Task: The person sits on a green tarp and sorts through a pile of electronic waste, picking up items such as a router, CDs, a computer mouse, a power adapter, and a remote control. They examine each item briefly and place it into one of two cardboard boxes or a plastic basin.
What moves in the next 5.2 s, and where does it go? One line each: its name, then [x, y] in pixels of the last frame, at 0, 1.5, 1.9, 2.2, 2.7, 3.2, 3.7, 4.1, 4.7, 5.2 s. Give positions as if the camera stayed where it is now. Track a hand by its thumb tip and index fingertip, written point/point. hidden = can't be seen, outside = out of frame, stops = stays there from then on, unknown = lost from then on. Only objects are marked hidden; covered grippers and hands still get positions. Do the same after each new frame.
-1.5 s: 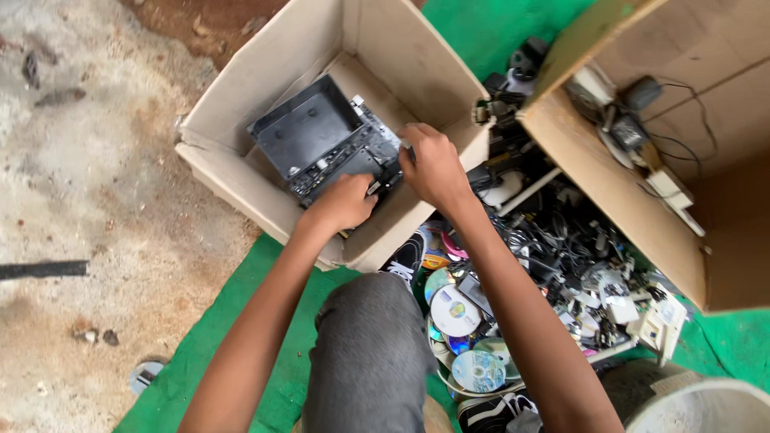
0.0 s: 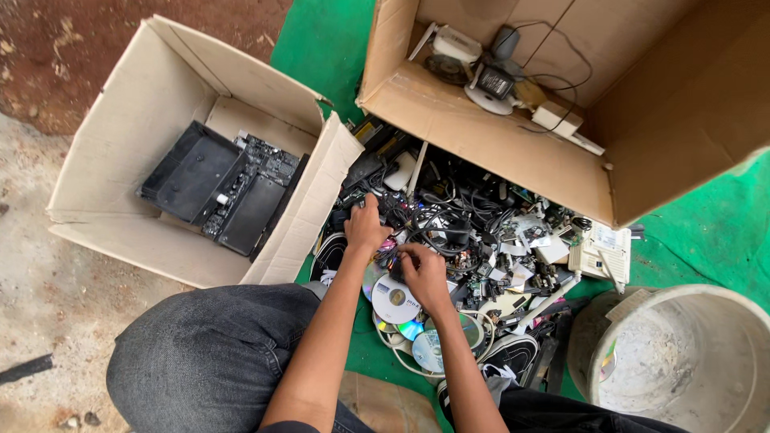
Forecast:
black power adapter with bundled cable: [395, 261] [506, 350] [527, 340] [537, 342] [547, 328] [538, 329] [526, 324] [526, 329] [521, 335] [538, 350]
left hand: [389, 229]/[374, 207] [531, 424]/[539, 331] [547, 403]/[538, 342] [560, 342]/[529, 387] [550, 321]/[554, 339] [543, 320]/[545, 331] [543, 316]/[548, 329] [542, 316]/[543, 340] [538, 313]/[529, 338] [548, 350]/[545, 410]
right hand: [406, 255]/[395, 250] [600, 388]/[621, 360] [563, 380]/[568, 352] [587, 389]/[590, 346] [600, 389]/[604, 349] [580, 370]/[589, 328] [586, 349]/[563, 323] [594, 356]/[572, 322] [577, 368]/[592, 341] [609, 348]/[583, 321]

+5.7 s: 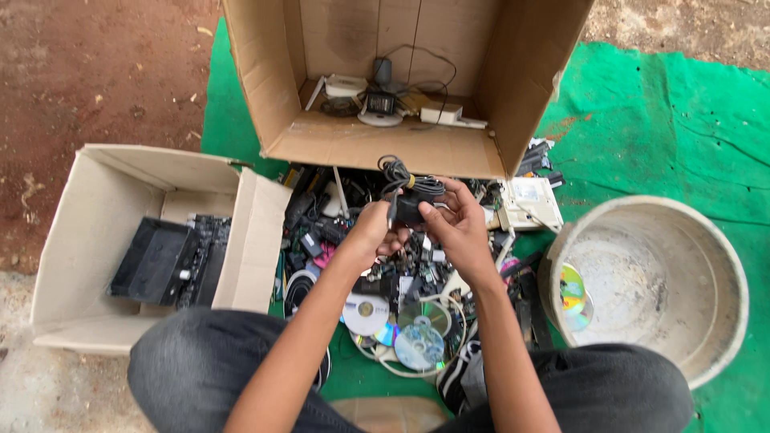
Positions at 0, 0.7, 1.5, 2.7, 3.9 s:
black power adapter with bundled cable: [410, 202] [427, 114] [427, 93] stops
black power adapter with loose cable: hidden hidden hidden [323, 231] [329, 246]
left hand: [403, 194]/[416, 205] [419, 114]/[410, 104] [389, 202]/[402, 197] [335, 229]/[325, 242] [331, 261]/[318, 245]
right hand: [422, 207]/[430, 179] [431, 115]/[447, 110] [411, 209]/[403, 205] [342, 236]/[338, 224] [369, 263]/[371, 217]

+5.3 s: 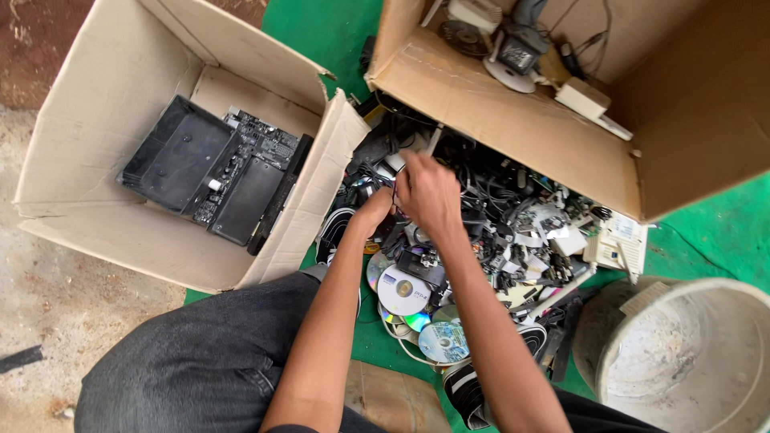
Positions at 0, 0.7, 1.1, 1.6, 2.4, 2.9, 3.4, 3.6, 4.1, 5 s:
left hand: [394, 204]/[403, 209] [393, 219]/[393, 239] [399, 241]/[394, 257] [372, 194]/[379, 212] [379, 193]/[383, 208] [391, 217]/[389, 228] [455, 275]/[430, 212] [500, 263]/[496, 220] [666, 393]/[629, 392] [527, 289]/[483, 241]
right hand: [402, 172]/[399, 161] [397, 141]/[410, 140] [408, 188]/[411, 192] [380, 146]/[388, 143] [392, 150]/[395, 153] [421, 237]/[425, 247] [547, 355]/[551, 377] outside [626, 325]/[612, 338] [653, 367]/[674, 342]

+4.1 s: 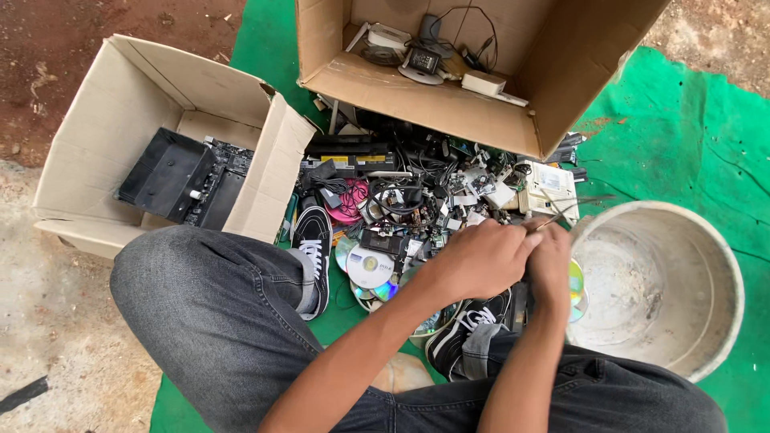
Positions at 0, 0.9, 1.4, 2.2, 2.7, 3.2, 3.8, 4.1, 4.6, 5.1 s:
black power adapter with loose cable: hidden [399, 239] [436, 304] [409, 221] [449, 226] [466, 238] [485, 237] [443, 262] [463, 247] [446, 224]
left hand: [523, 227]/[515, 250] [425, 193]/[398, 177] [514, 249]/[538, 278] [420, 136]/[428, 165] [452, 173]/[448, 171] [475, 213]/[498, 231] [430, 245]/[434, 248] [427, 213]/[416, 177] [368, 161]/[390, 168] [430, 216]/[427, 194]
right hand: [535, 230]/[527, 243] [523, 223]/[534, 201] [541, 183]/[504, 178] [478, 226]/[475, 238] [463, 245]/[447, 186] [493, 200]/[457, 183] [471, 227]/[470, 174] [430, 270]/[425, 211] [457, 244]/[428, 196] [436, 210]/[434, 188]

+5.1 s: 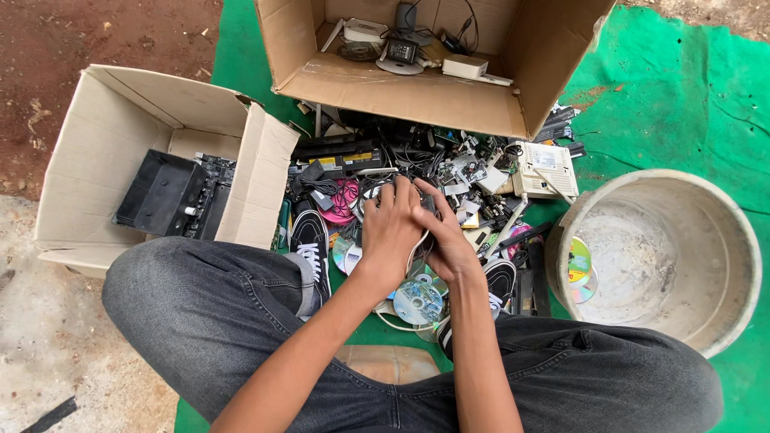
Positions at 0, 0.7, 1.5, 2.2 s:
black power adapter with loose cable: [426, 216] [446, 142] [435, 34] outside
left hand: [414, 209]/[410, 187] [429, 167]/[448, 106] [425, 51]/[417, 25] [405, 92]/[421, 84]
right hand: [419, 203]/[418, 180] [424, 181]/[433, 138] [443, 41]/[445, 58] [451, 112]/[441, 101]

